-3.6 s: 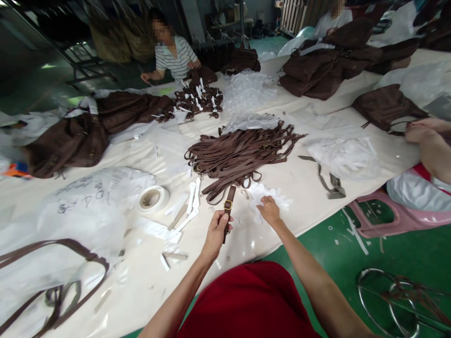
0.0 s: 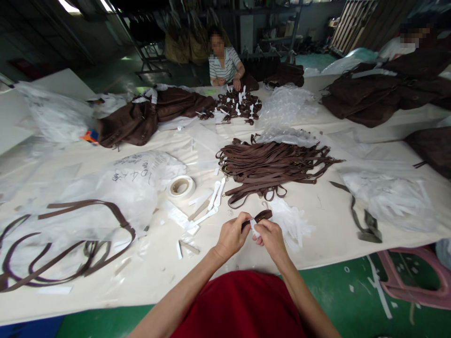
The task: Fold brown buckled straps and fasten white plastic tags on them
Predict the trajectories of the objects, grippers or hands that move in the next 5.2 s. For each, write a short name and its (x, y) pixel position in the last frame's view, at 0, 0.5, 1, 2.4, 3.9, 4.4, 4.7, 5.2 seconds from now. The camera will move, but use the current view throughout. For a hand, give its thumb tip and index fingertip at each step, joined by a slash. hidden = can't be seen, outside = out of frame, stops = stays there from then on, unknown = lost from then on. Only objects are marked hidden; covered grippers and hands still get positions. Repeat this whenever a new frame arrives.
brown buckled strap: (256, 219) (256, 219) (252, 236) hidden hidden hidden hidden hidden
white plastic tag: (254, 228) (252, 229) (253, 242) hidden hidden hidden hidden hidden
left hand: (248, 226)/(251, 221) (248, 228)/(253, 224) (246, 239)/(250, 235) (215, 237)/(219, 222) unknown

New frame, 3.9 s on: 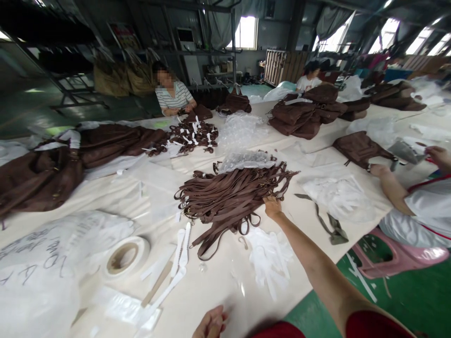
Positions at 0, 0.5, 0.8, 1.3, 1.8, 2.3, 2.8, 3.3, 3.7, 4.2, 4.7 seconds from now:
brown buckled strap: hidden hidden hidden (235, 187) (167, 193) (124, 294) outside hidden outside outside (205, 307)
right hand: (268, 205)/(262, 200) (276, 201)/(269, 199) (272, 195)/(269, 197) (238, 179)/(251, 182) (200, 162)/(213, 171) (167, 267)/(176, 229) unknown

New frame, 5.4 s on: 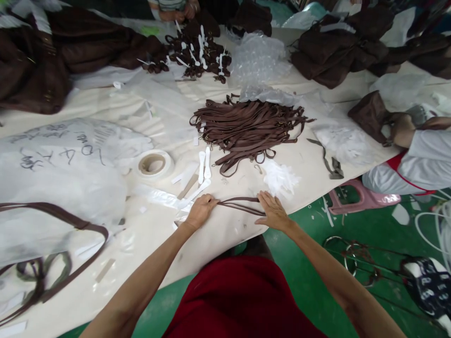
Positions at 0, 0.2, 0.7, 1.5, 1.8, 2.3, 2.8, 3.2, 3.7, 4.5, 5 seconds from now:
brown buckled strap: (241, 204) (238, 203) (240, 208) (228, 207) (231, 205) (232, 205) (229, 195) (239, 194) (276, 181) (286, 181) (288, 181)
white plastic tag: hidden hidden hidden hidden hidden hidden hidden (283, 173) (286, 184) (291, 190) (299, 189)
left hand: (215, 203)/(218, 203) (216, 203)/(219, 201) (218, 200)/(221, 199) (223, 203)/(225, 205) (226, 208)/(227, 202) (220, 208)/(227, 200) (229, 199)/(229, 201) (247, 198)/(239, 201) (279, 187)/(272, 185) (286, 185)/(280, 188) (284, 187)/(282, 181)
right hand: (258, 219)/(258, 196) (254, 212)/(252, 203) (256, 213)/(244, 218) (237, 208)/(239, 208) (237, 208)/(238, 209) (234, 208)/(237, 206) (286, 176)/(281, 177) (284, 174)/(283, 174) (287, 172)/(286, 174) (294, 189)/(286, 193) (300, 195)/(292, 194)

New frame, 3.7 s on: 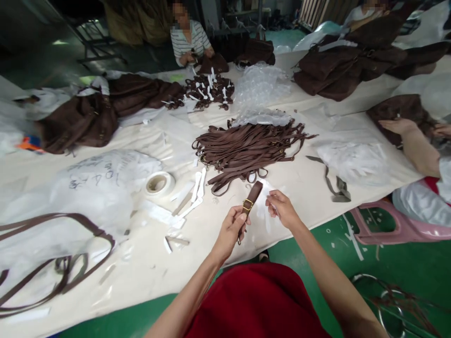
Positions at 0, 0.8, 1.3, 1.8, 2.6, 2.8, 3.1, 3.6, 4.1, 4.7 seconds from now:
brown buckled strap: (247, 207) (260, 207) (263, 207) (263, 207) (262, 222) (262, 235) (265, 245) (256, 247) (247, 251) (197, 143)
white plastic tag: (267, 208) (264, 217) (270, 217) (261, 215) (261, 227) (261, 239) (261, 243) (250, 241) (243, 251) (201, 142)
left hand: (246, 215)/(245, 211) (258, 212)/(254, 214) (257, 214)/(255, 207) (255, 215)/(255, 210) (255, 227)/(261, 224) (254, 240)/(259, 234) (256, 255)/(260, 242) (255, 251)/(253, 245) (236, 251)/(238, 255) (202, 236)/(214, 230)
right hand: (267, 196)/(269, 197) (263, 217)/(262, 219) (268, 224)/(263, 222) (263, 212)/(265, 221) (266, 214)/(261, 216) (261, 225)/(260, 232) (252, 221)/(257, 226) (243, 230)/(250, 231) (231, 232)/(242, 232) (211, 129)/(216, 129)

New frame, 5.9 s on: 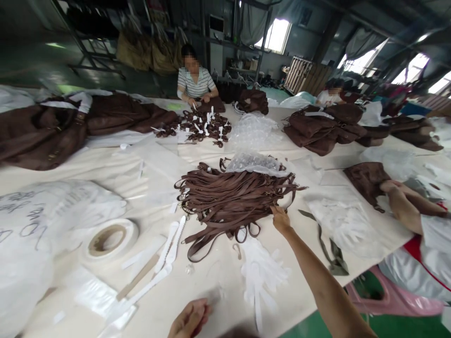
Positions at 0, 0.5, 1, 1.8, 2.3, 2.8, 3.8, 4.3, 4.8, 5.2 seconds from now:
brown buckled strap: hidden (262, 209) (229, 195) (165, 251) (178, 231) hidden (207, 324) (214, 335) (198, 335) (192, 329)
right hand: (276, 217)/(270, 208) (274, 209)/(269, 208) (239, 189)/(235, 189) (174, 209)/(181, 204) unknown

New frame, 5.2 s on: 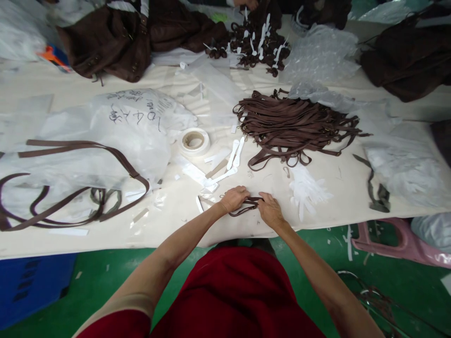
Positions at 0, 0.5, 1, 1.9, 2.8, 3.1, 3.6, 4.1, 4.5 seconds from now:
brown buckled strap: (248, 203) (251, 199) (251, 198) (296, 182) (321, 193) (326, 194) (334, 200) (321, 195) (314, 195)
white plastic tag: hidden hidden hidden (313, 191) (330, 200) (329, 208) (333, 220) (322, 212) (332, 216)
left hand: (247, 197)/(247, 199) (244, 202)/(251, 195) (248, 199)/(250, 198) (302, 186)/(291, 190) (331, 198)/(315, 198) (335, 199)/(319, 198) (346, 207)/(330, 202) (322, 198)/(312, 200) (309, 199)/(308, 196)
right hand: (259, 204)/(257, 206) (260, 201)/(257, 203) (301, 196)/(298, 197) (317, 197)/(317, 202) (331, 207)/(320, 200) (340, 209)/(323, 215) (330, 201)/(327, 204) (323, 209)/(314, 215) (327, 218)/(322, 220)

